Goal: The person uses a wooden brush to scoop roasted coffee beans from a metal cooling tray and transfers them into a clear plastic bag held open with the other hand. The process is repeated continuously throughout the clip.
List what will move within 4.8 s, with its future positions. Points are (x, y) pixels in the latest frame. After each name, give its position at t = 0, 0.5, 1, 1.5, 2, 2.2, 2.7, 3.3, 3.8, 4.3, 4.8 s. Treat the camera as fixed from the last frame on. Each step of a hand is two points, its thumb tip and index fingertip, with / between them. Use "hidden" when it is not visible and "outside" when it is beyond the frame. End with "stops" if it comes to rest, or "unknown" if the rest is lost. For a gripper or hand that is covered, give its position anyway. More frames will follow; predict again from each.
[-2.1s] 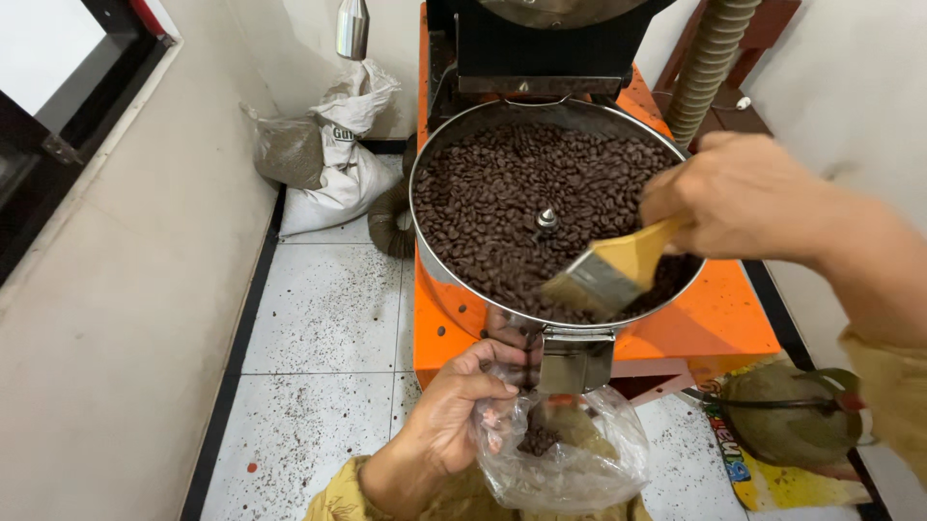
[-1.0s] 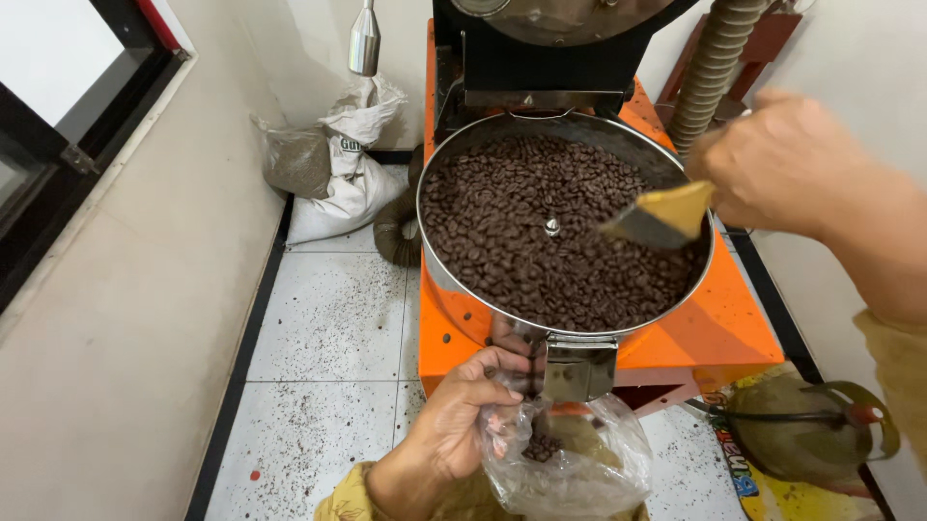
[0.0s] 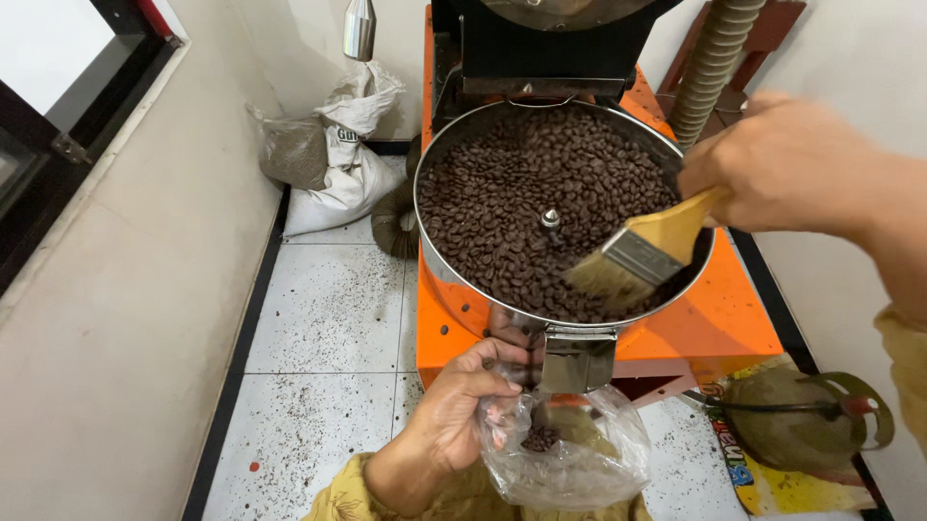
wooden-handled paintbrush: (656, 242) (648, 242) (695, 172) (625, 251) (608, 267) (657, 243) (680, 213) (687, 148) (629, 249) (649, 246) (647, 241)
right hand: (720, 201)/(736, 196) (702, 221)/(728, 202) (786, 117)/(797, 120) (658, 251)/(659, 243) (647, 260)/(642, 249) (707, 221)/(732, 208) (755, 163)/(767, 166) (783, 107)/(784, 124) (680, 226)/(698, 232) (703, 220)/(720, 209) (712, 206)/(735, 198)

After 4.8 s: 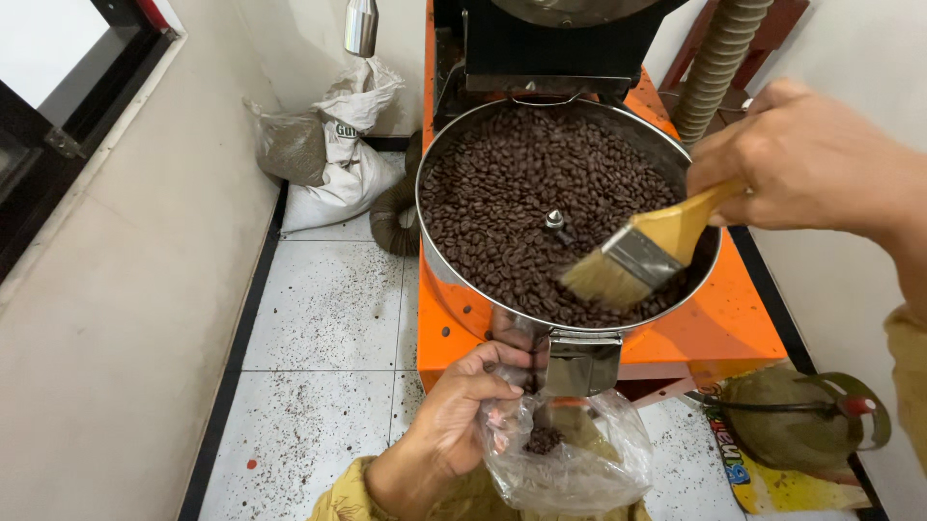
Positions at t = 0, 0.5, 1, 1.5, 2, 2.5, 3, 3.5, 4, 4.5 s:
wooden-handled paintbrush: (655, 243) (639, 251) (645, 251) (684, 181) (636, 245) (645, 229) (637, 233) (655, 217) (639, 255) (629, 257)
right hand: (722, 209)/(746, 201) (695, 236)/(698, 226) (704, 233)/(708, 224) (757, 137)/(775, 148) (691, 234)/(674, 217) (698, 212)/(686, 190) (709, 201)/(719, 217) (732, 189)/(739, 206) (692, 231)/(719, 235) (696, 225)/(712, 235)

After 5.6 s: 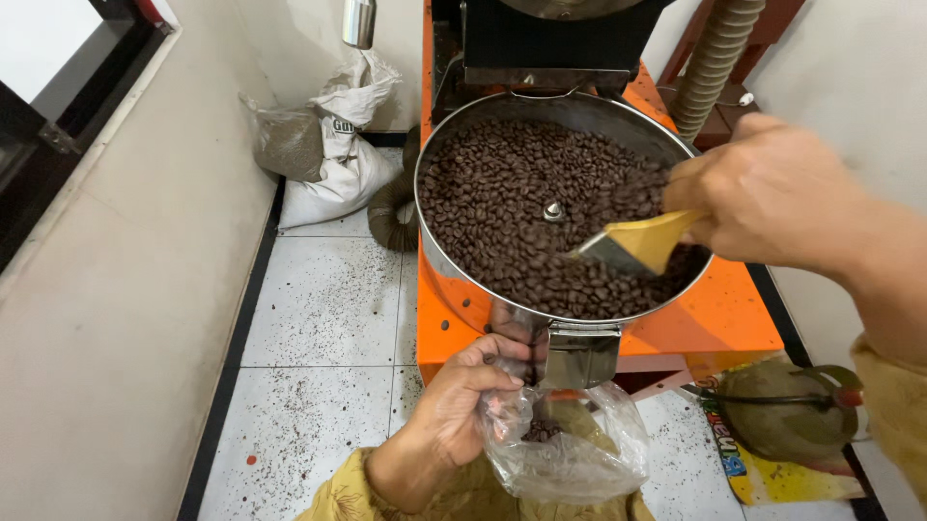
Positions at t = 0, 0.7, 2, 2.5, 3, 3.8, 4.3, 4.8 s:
wooden-handled paintbrush: (637, 242) (623, 247) (633, 261) (650, 182) (679, 201) (617, 262) (642, 241) (657, 217)
right hand: (700, 211)/(714, 219) (674, 243)/(663, 226) (684, 243)/(698, 241) (723, 158)/(738, 182) (758, 136)/(753, 159) (660, 256)/(680, 252) (684, 225)/(699, 221) (722, 192)/(738, 211)

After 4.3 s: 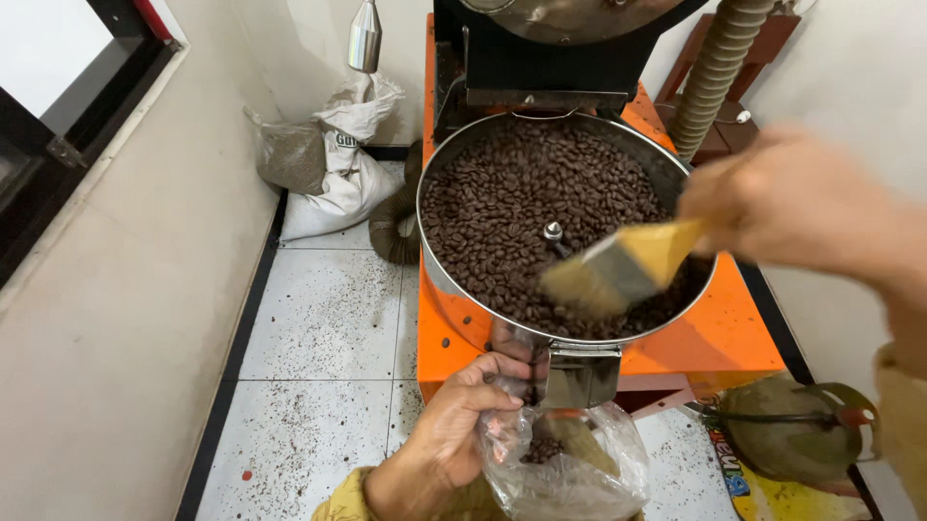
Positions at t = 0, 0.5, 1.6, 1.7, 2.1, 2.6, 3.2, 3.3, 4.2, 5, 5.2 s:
wooden-handled paintbrush: (642, 262) (656, 237) (612, 286) (620, 278) (617, 284) (636, 265) (667, 209) (669, 222) (620, 276) (610, 286) (645, 259)
right hand: (683, 246)/(698, 242) (720, 214)/(737, 233) (653, 273)/(669, 270) (654, 274)/(650, 261) (661, 273)/(664, 271) (688, 253)/(696, 253) (736, 178)/(741, 198) (753, 200)/(749, 208) (681, 251)/(699, 248) (667, 262)/(683, 260) (710, 224)/(734, 225)

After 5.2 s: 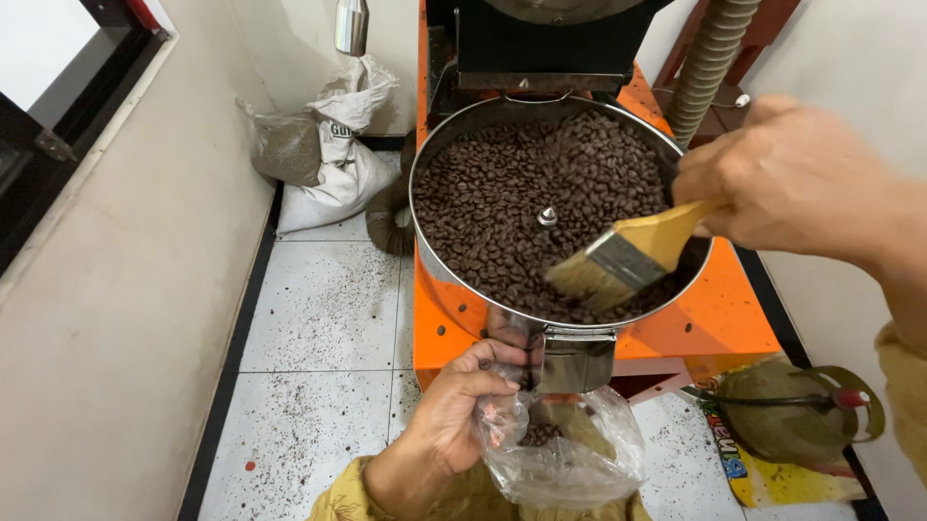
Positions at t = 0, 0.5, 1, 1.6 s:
wooden-handled paintbrush: (645, 245) (682, 182) (665, 225) (609, 258)
right hand: (711, 207)/(735, 207) (767, 123)/(800, 145) (730, 189)/(724, 179) (651, 230)/(674, 240)

